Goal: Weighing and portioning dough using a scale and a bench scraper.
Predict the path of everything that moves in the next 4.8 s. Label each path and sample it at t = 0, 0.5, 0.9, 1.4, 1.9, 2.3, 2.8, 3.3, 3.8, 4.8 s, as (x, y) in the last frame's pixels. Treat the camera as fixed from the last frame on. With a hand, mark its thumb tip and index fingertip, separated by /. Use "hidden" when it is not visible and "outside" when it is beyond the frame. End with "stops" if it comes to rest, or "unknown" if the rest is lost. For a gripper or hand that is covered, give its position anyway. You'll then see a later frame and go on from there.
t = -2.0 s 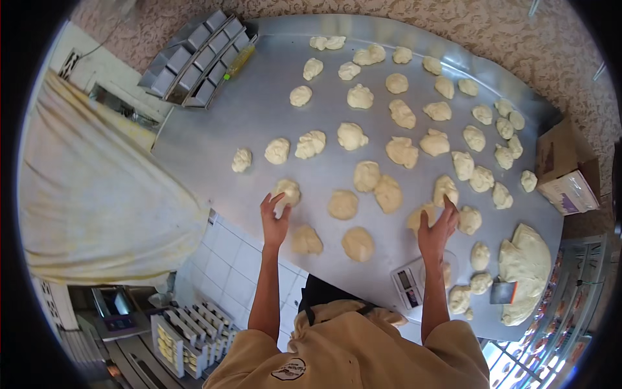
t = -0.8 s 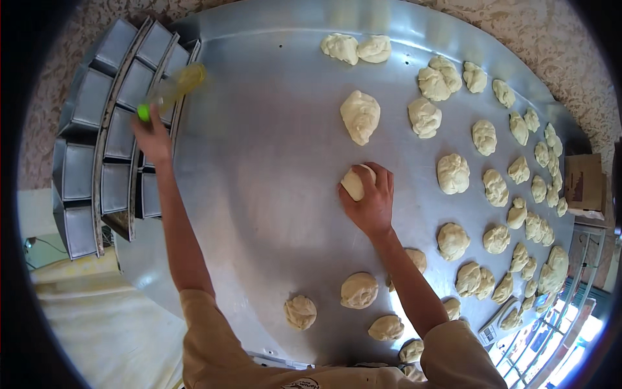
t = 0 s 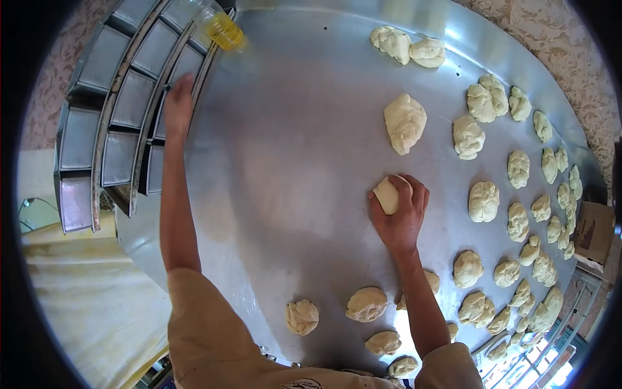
tapered dough piece: (391, 43) (391, 43) (400, 46) (354, 63) stops
oval dough piece: (428, 53) (428, 53) (425, 54) (411, 78) stops
lumpy dough piece: (495, 93) (495, 93) (495, 93) (532, 115) (572, 148) (498, 140) stops
lumpy dough piece: (467, 136) (467, 136) (467, 136) (467, 136) (467, 136) (467, 136) (435, 175) (448, 197) stops
creased dough piece: (484, 201) (484, 201) (484, 201) (484, 201) (484, 201) (484, 201) (486, 223) (478, 231) stops
left hand: (190, 80)/(191, 77) (279, 124)/(271, 106) (387, 51)/(391, 25) (323, 96)/(288, 67) (477, 104)/(481, 75) (451, 101)/(452, 76) (433, 195)/(437, 169) (466, 357)/(482, 327) (503, 342)/(511, 322) (495, 337)/(500, 333)
right hand: (376, 195)/(391, 177) (365, 205)/(383, 177) (428, 64)/(432, 38) (468, 68)/(483, 55) (595, 160)/(583, 144) (490, 159)/(498, 148) (471, 227)/(496, 208) (478, 356)/(488, 314) (514, 343)/(508, 323) (521, 331)/(524, 326)

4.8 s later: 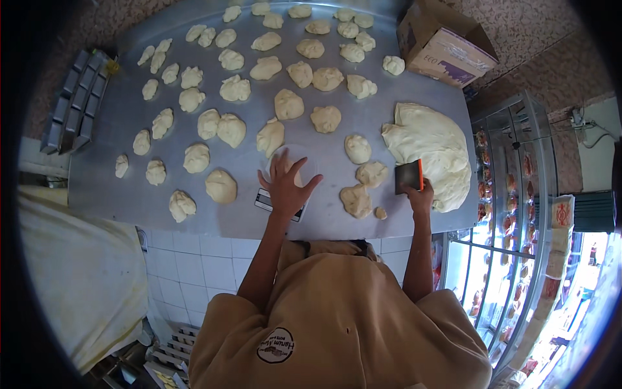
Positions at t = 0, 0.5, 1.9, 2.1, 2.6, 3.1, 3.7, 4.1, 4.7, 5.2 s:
bench scraper with orange handle: (409, 177) (405, 183) (354, 197) (349, 178) (398, 178) (385, 178) (381, 189) (353, 205) (353, 181) (372, 185)
folded dough portion: (294, 176) (294, 176) (322, 188) (336, 195) (292, 170) stops
left hand: (305, 173)/(299, 160) (364, 200)/(367, 190) (330, 189)/(327, 173) (339, 195)/(333, 179) (357, 205)/(348, 179) (295, 139)/(280, 119) (262, 151)/(262, 143) (335, 219)/(334, 206) (314, 193)/(305, 183) (295, 180)/(281, 173)
right hand: (406, 184)/(413, 180) (409, 189)/(408, 191) (356, 199)/(358, 201) (349, 181)/(351, 183) (397, 179)/(394, 184) (386, 178)/(389, 188) (385, 189)/(388, 198) (360, 212)/(358, 202) (352, 182)/(353, 174) (374, 184)/(372, 179)

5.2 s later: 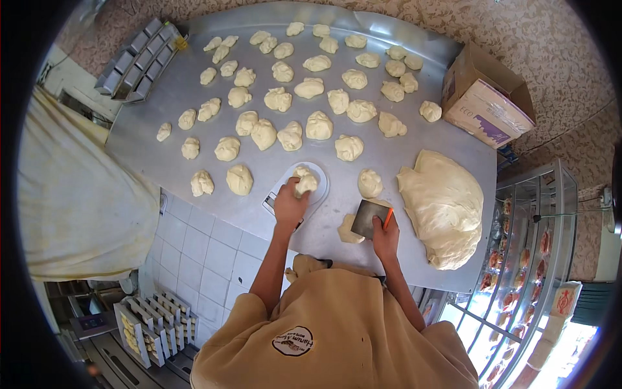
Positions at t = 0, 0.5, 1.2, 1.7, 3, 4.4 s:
bench scraper with orange handle: (372, 220) (377, 225) (412, 226) (408, 208) (387, 216) (354, 204)
white digital kitchen scale: (300, 193) (300, 193) (307, 208) stops
folded dough portion: (305, 181) (179, 166) (260, 60) stops
round dough portion: (369, 183) (369, 183) (369, 183) (363, 179) (301, 199) (311, 207)
left hand: (307, 195)/(297, 185) (192, 134)/(166, 120) (314, 210)/(303, 183) (365, 182)/(365, 165) (322, 210)/(307, 189) (325, 214)/(311, 192)
right hand: (377, 221)/(378, 216) (382, 224)/(384, 218) (416, 227)/(419, 224) (413, 208)/(415, 206) (392, 215)/(395, 207) (354, 204)/(357, 196)

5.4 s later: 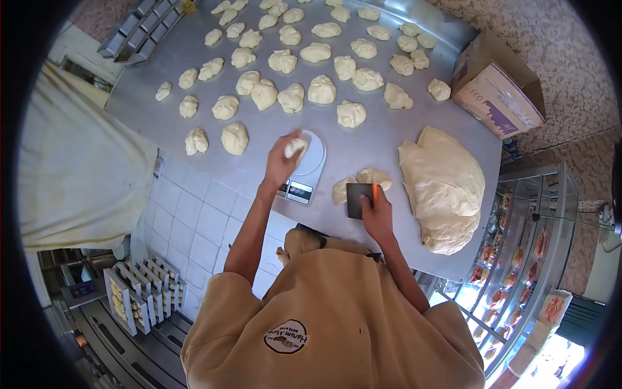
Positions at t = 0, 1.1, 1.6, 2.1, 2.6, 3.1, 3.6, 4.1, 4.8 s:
bench scraper with orange handle: (362, 200) (382, 197) (378, 200) (382, 202) (399, 200) (387, 201) (382, 196) (364, 193) (354, 172)
round dough portion: (294, 148) (303, 163) (303, 163) (268, 126) stops
oblong dough portion: (374, 178) (374, 178) (374, 178) (374, 178) (380, 179) (310, 134) (301, 150) stops
left hand: (308, 160)/(306, 140) (326, 183)/(330, 158) (343, 193)/(349, 182) (268, 121)/(261, 109) (379, 180)/(384, 166) (300, 137)/(300, 124) (351, 206)/(350, 180) (318, 164)/(312, 135) (326, 173)/(314, 154)
right hand: (368, 197)/(371, 193) (385, 193)/(391, 188) (383, 196)/(389, 194) (387, 200)/(392, 198) (399, 201)/(406, 196) (394, 199)/(398, 193) (385, 199)/(390, 196) (369, 195)/(373, 190) (356, 170)/(362, 162)

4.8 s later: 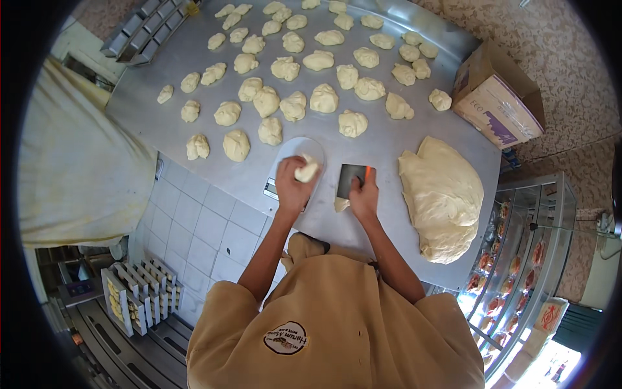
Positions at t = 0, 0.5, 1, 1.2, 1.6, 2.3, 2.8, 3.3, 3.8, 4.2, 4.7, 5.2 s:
bench scraper with orange handle: (354, 182) (392, 205) (353, 204) (342, 194) (351, 177) (417, 157) (411, 166) (384, 200) (340, 197) (351, 189) (379, 209) (365, 213)
oblong dough portion: (302, 160) (302, 160) (303, 159) (318, 193) (324, 190) (293, 157) (293, 157) (264, 157) (330, 209) (300, 166) (310, 175) (310, 175)
small dough chunk: hidden hidden hidden hidden hidden (395, 166) (373, 160) (370, 164) stops
left hand: (326, 182)/(314, 163) (351, 218)/(357, 198) (306, 164)/(306, 144) (319, 191)/(315, 174) (331, 195)/(325, 176) (399, 178)/(406, 156) (377, 177)/(373, 152) (264, 157)/(257, 142) (335, 215)/(333, 202) (308, 179)/(299, 161) (337, 216)/(342, 201) (328, 210)/(336, 199)
right hand: (355, 179)/(362, 171) (396, 202)/(402, 198) (361, 205)/(365, 196) (347, 203)/(346, 192) (353, 177)/(359, 169) (422, 153)/(429, 149) (412, 167)/(420, 163) (385, 196)/(393, 190) (340, 207)/(346, 196) (351, 190)/(358, 182) (382, 205)/(390, 199) (369, 209)/(376, 204)

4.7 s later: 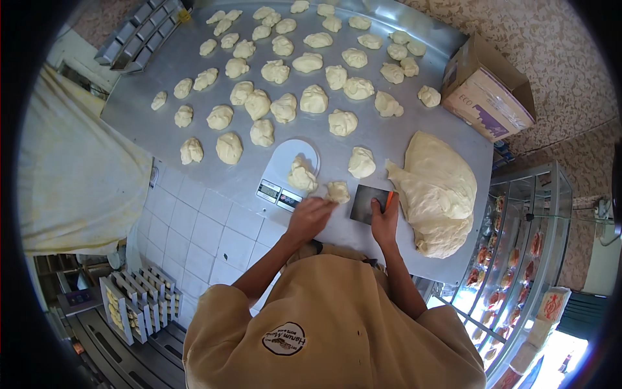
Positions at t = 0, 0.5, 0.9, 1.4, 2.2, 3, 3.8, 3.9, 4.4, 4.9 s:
bench scraper with orange handle: (371, 205) (358, 210) (346, 207) (328, 198) (358, 199) (322, 200) (343, 208) (334, 206) (346, 199) (376, 208)
oblong dough portion: (301, 175) (301, 175) (274, 162) (288, 169) (291, 169) (292, 166) (232, 174) (224, 184) (228, 187) (228, 187)
left hand: (330, 214)/(335, 199) (321, 208)/(328, 197) (272, 158)/(269, 147) (324, 212)/(326, 192) (282, 166)/(277, 157) (318, 217)/(317, 193) (226, 180)/(226, 174) (224, 185)/(216, 182) (308, 191)/(309, 182) (317, 167)/(316, 153)
right hand: (375, 201)/(382, 195) (362, 206)/(368, 200) (349, 208)/(354, 199) (332, 203)/(336, 195) (361, 197)/(368, 191) (324, 207)/(326, 197) (348, 207)/(353, 198) (340, 213)/(342, 202) (347, 199)/(353, 190) (377, 207)/(385, 200)

